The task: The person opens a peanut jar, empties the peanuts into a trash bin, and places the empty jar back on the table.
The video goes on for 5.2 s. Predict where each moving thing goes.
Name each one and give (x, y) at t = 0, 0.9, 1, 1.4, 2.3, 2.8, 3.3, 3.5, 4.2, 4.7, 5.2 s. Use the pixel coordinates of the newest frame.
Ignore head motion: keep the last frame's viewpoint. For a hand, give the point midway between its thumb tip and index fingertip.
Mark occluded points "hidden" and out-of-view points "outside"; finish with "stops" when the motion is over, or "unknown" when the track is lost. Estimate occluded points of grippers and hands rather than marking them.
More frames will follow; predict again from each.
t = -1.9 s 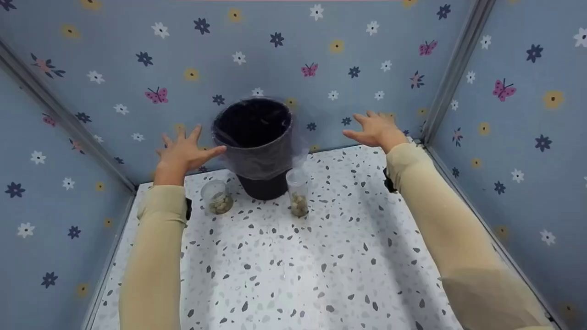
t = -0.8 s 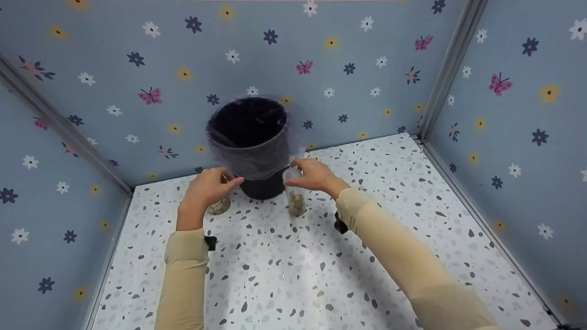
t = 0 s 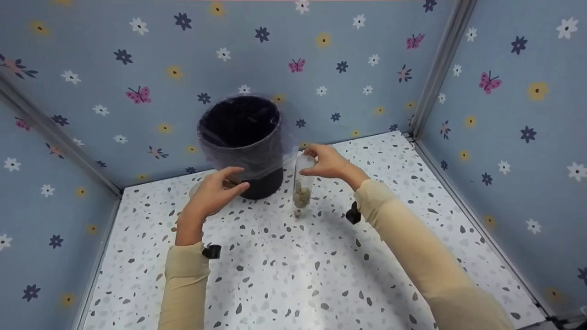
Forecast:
tall clear plastic peanut jar: (303, 184) (318, 147) (317, 148) (310, 157) (295, 163) (296, 164) (291, 164) stops
small translucent cap: (306, 159) (343, 120) (342, 121) (335, 133) hidden hidden (313, 142) stops
left hand: (241, 174) (285, 158) (291, 158) (293, 162) (279, 165) (280, 169) (272, 172) stops
right hand: (295, 159) (334, 118) (334, 120) (327, 127) (311, 129) (313, 137) (308, 130) (319, 123) (303, 142) (312, 133) (302, 139)

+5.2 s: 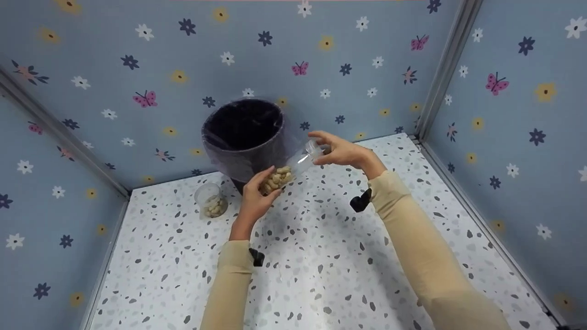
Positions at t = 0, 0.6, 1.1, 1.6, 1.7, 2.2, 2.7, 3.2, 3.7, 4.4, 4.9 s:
tall clear plastic peanut jar: (292, 168) (293, 170) (294, 173) (290, 177) (289, 177) (283, 178) (282, 178) (286, 175) (299, 175) (308, 176) (300, 177)
small translucent cap: (317, 147) (316, 150) (320, 152) (339, 149) (354, 153) (379, 166) (376, 182) stops
left hand: (271, 175) (272, 177) (273, 181) (269, 184) (269, 186) (264, 187) (262, 187) (266, 183) (276, 184) (282, 187) (284, 187)
right hand: (304, 142) (306, 140) (305, 156) (332, 147) (345, 152) (372, 165) (370, 180) (369, 172) (336, 153) (321, 171) (310, 166)

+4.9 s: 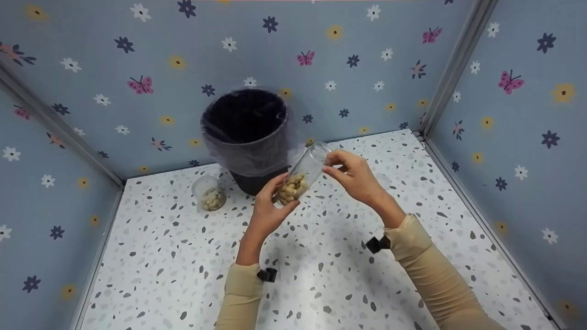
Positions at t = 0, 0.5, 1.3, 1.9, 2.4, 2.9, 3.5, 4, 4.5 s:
tall clear plastic peanut jar: (304, 173) (244, 161) (202, 117) (195, 121) (198, 115) (188, 119) (245, 195) (289, 197) (297, 196)
left hand: (286, 183) (226, 173) (175, 120) (166, 114) (169, 105) (160, 121) (223, 201) (268, 204) (276, 206)
right hand: (316, 163) (305, 162) (330, 222) (333, 239) (336, 241) (337, 240) (329, 223) (314, 183) (317, 182)

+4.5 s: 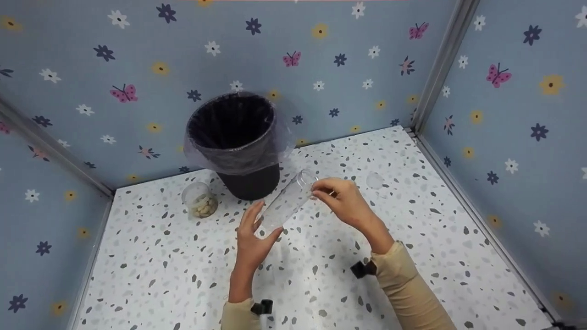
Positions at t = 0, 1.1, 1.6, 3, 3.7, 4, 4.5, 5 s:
tall clear plastic peanut jar: (288, 201) (366, 148) stops
short wide clear peanut jar: (201, 202) (201, 202) (201, 202) (201, 202) (201, 202) (208, 203) (215, 216) (242, 232)
wide translucent lid: (195, 193) (195, 193) (195, 193) (195, 193) (195, 193) (202, 192) (205, 207) (225, 232)
left hand: (267, 212) (231, 256) (232, 260) (202, 216) (195, 174) (202, 183) (203, 195) (225, 216)
right hand: (306, 186) (361, 130) (362, 134) (321, 203) (333, 214) (333, 212) (324, 213) (299, 212)

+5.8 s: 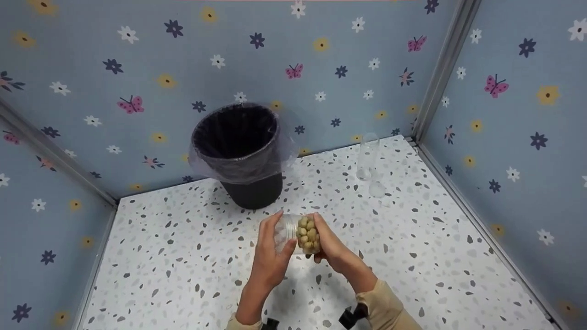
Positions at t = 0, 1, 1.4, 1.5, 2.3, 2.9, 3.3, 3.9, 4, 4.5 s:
short wide clear peanut jar: (302, 234) (306, 227) (309, 221) (308, 221) (304, 227) (305, 228) (306, 228) (305, 236) stops
wide translucent lid: (285, 233) (292, 219) (292, 217) (291, 218) (288, 225) (288, 229) (289, 227) (288, 237) (287, 238) (278, 236)
left hand: (284, 220) (291, 204) (289, 207) (291, 216) (281, 209) (291, 223) (284, 224) (287, 232) (286, 232) (276, 227)
right hand: (300, 213) (310, 204) (315, 200) (314, 201) (311, 205) (310, 206) (312, 206) (310, 213) stops

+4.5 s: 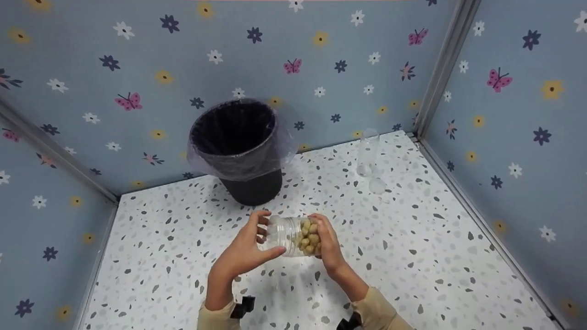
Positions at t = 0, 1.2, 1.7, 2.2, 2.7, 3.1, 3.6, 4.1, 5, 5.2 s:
short wide clear peanut jar: (302, 237) (356, 231) (365, 230) (362, 230) (347, 218) (333, 169) (297, 114) (285, 101) (253, 112) (253, 113)
wide translucent lid: (273, 234) (327, 191) (335, 191) (332, 191) (332, 191) (332, 191) hidden hidden hidden hidden
left hand: (273, 224) (328, 187) (332, 193) (325, 195) (286, 243) (260, 260) (201, 196) (212, 155) stops
right hand: (308, 214) (365, 212) (375, 213) (371, 214) (355, 201) (341, 153) (301, 101) (287, 86) (242, 87) (242, 89)

